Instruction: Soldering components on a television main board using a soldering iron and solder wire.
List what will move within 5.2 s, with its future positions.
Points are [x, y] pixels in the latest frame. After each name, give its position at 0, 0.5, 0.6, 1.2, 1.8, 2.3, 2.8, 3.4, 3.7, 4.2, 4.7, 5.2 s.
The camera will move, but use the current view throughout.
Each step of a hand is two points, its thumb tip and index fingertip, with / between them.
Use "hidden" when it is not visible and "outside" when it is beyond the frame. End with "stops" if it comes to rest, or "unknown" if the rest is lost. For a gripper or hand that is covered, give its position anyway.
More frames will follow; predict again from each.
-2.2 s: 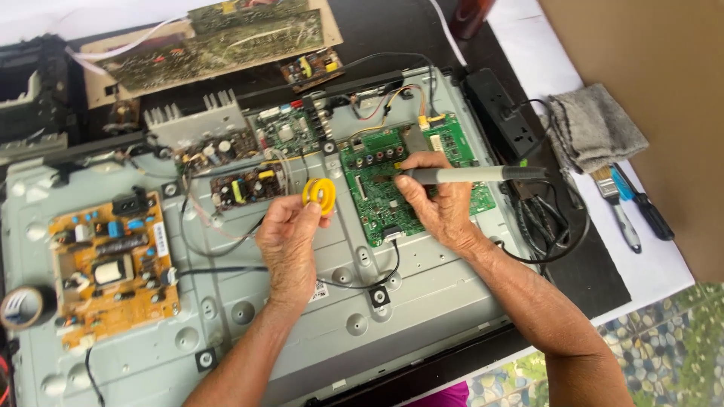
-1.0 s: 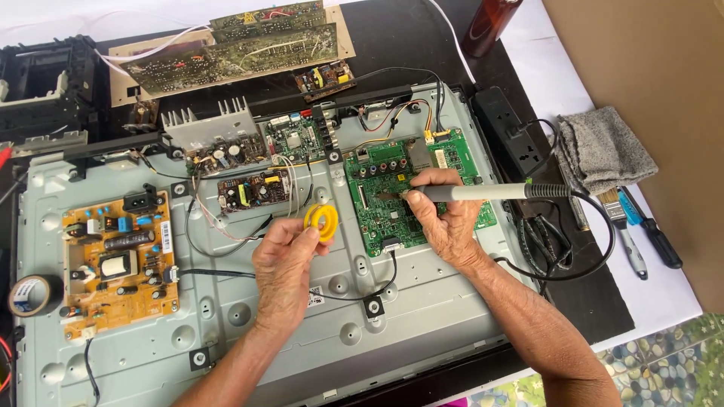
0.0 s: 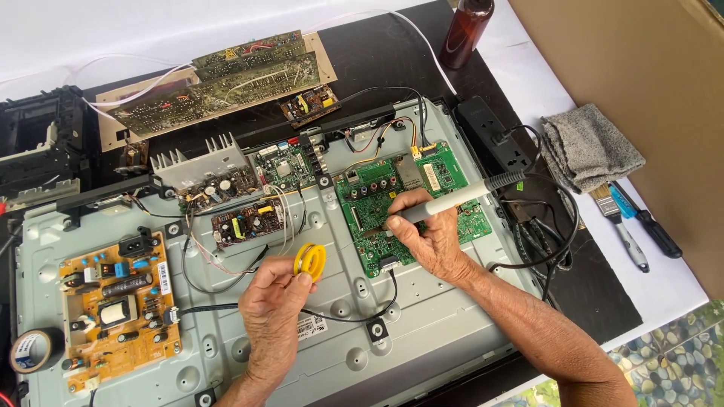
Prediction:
yellow solder wire spool: [310, 262] [307, 265] [307, 265] [320, 267] [322, 265] [324, 267] [328, 269] [325, 267] [326, 266] [321, 265] stops
left hand: [307, 277]/[306, 271] [303, 278]/[304, 271] [302, 278]/[303, 270] [314, 283]/[316, 273] [314, 283]/[319, 270] [317, 284]/[321, 272] [321, 287]/[324, 276] [320, 285]/[322, 273] [321, 282]/[323, 272] [316, 282]/[317, 271] stops

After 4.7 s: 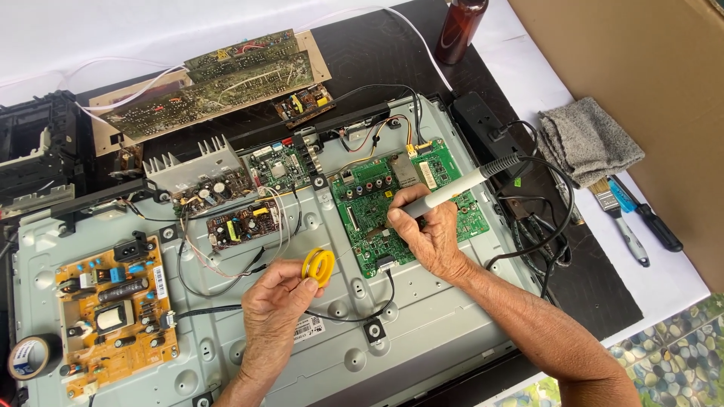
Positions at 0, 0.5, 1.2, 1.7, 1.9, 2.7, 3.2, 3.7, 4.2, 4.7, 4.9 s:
white and grey soldering iron: [442, 194] [444, 194] [443, 194] [470, 185] [446, 196] [362, 241] [371, 239] [375, 219] [377, 214] stops
yellow solder wire spool: [319, 267] [315, 268] [315, 267] [309, 269] [307, 270] [312, 270] [315, 277] [306, 270] [321, 275] [330, 287] [330, 285]
left hand: [314, 284]/[314, 275] [312, 283]/[310, 275] [311, 283]/[311, 275] [303, 285]/[304, 270] [297, 288]/[302, 276] [297, 286]/[304, 273] [302, 294]/[309, 287] [307, 293]/[297, 287] [323, 296]/[312, 282] [319, 295]/[322, 281] [316, 295]/[320, 285]
right hand: [394, 209]/[392, 215] [394, 208]/[392, 212] [393, 210]/[392, 217] [416, 213]/[423, 227] [396, 228]/[384, 222] [344, 273]/[342, 266] [346, 265]/[351, 268] [353, 257]/[355, 246] [354, 248]/[355, 240] [352, 248]/[356, 238] [358, 248]/[356, 248]

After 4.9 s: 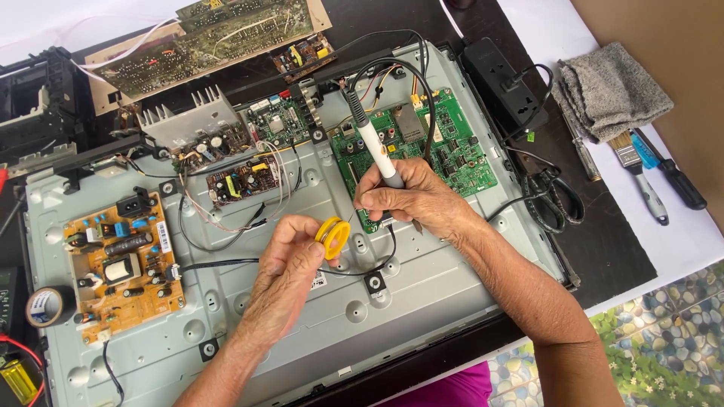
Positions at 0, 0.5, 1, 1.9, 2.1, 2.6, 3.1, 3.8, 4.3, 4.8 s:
white and grey soldering iron: [382, 162] [384, 165] [380, 168] [385, 173] [387, 168] [386, 175] [389, 169] [388, 171] [393, 156] [375, 197]
yellow solder wire spool: [333, 237] [349, 241] [347, 246] [349, 265] [347, 264] [351, 271] [328, 258] [314, 253] [315, 250] [330, 255]
left hand: [318, 246]/[323, 237] [335, 248]/[345, 227] [334, 248]/[346, 220] [338, 274]/[367, 242] [337, 276]/[364, 245] [343, 281]/[367, 253] [318, 262]/[342, 242] [300, 255]/[329, 234] [302, 251]/[329, 230] [323, 259]/[340, 237]
right hand: [361, 201]/[360, 202] [362, 202]/[365, 203] [360, 205]/[363, 204] [364, 209]/[360, 210] [363, 205]/[362, 208] [362, 227]/[370, 219] [363, 218]/[372, 212] [361, 223]/[371, 214] [364, 209]/[374, 199] [355, 245]/[341, 208]

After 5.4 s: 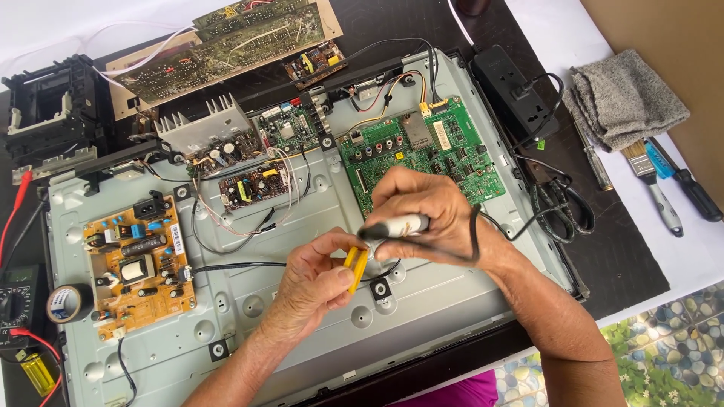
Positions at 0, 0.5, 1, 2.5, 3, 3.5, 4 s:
white and grey soldering iron: [407, 224] [387, 234] [389, 231] [378, 197] [400, 173] [514, 142] [502, 152]
yellow solder wire spool: [355, 268] [353, 269] [348, 265] [329, 227] [307, 226] [333, 218] [328, 215]
left hand: [354, 272]/[366, 251] [349, 267]/[361, 246] [340, 262]/[365, 241] [307, 238]/[337, 239] [278, 232]/[314, 240] [310, 219]/[336, 234] [306, 213]/[331, 230]
right hand: [378, 259]/[363, 227] [361, 258]/[341, 242] [370, 260]/[356, 244] [360, 227]/[361, 225] [375, 203]/[382, 207] [468, 149]/[424, 149] [429, 174]/[429, 157]

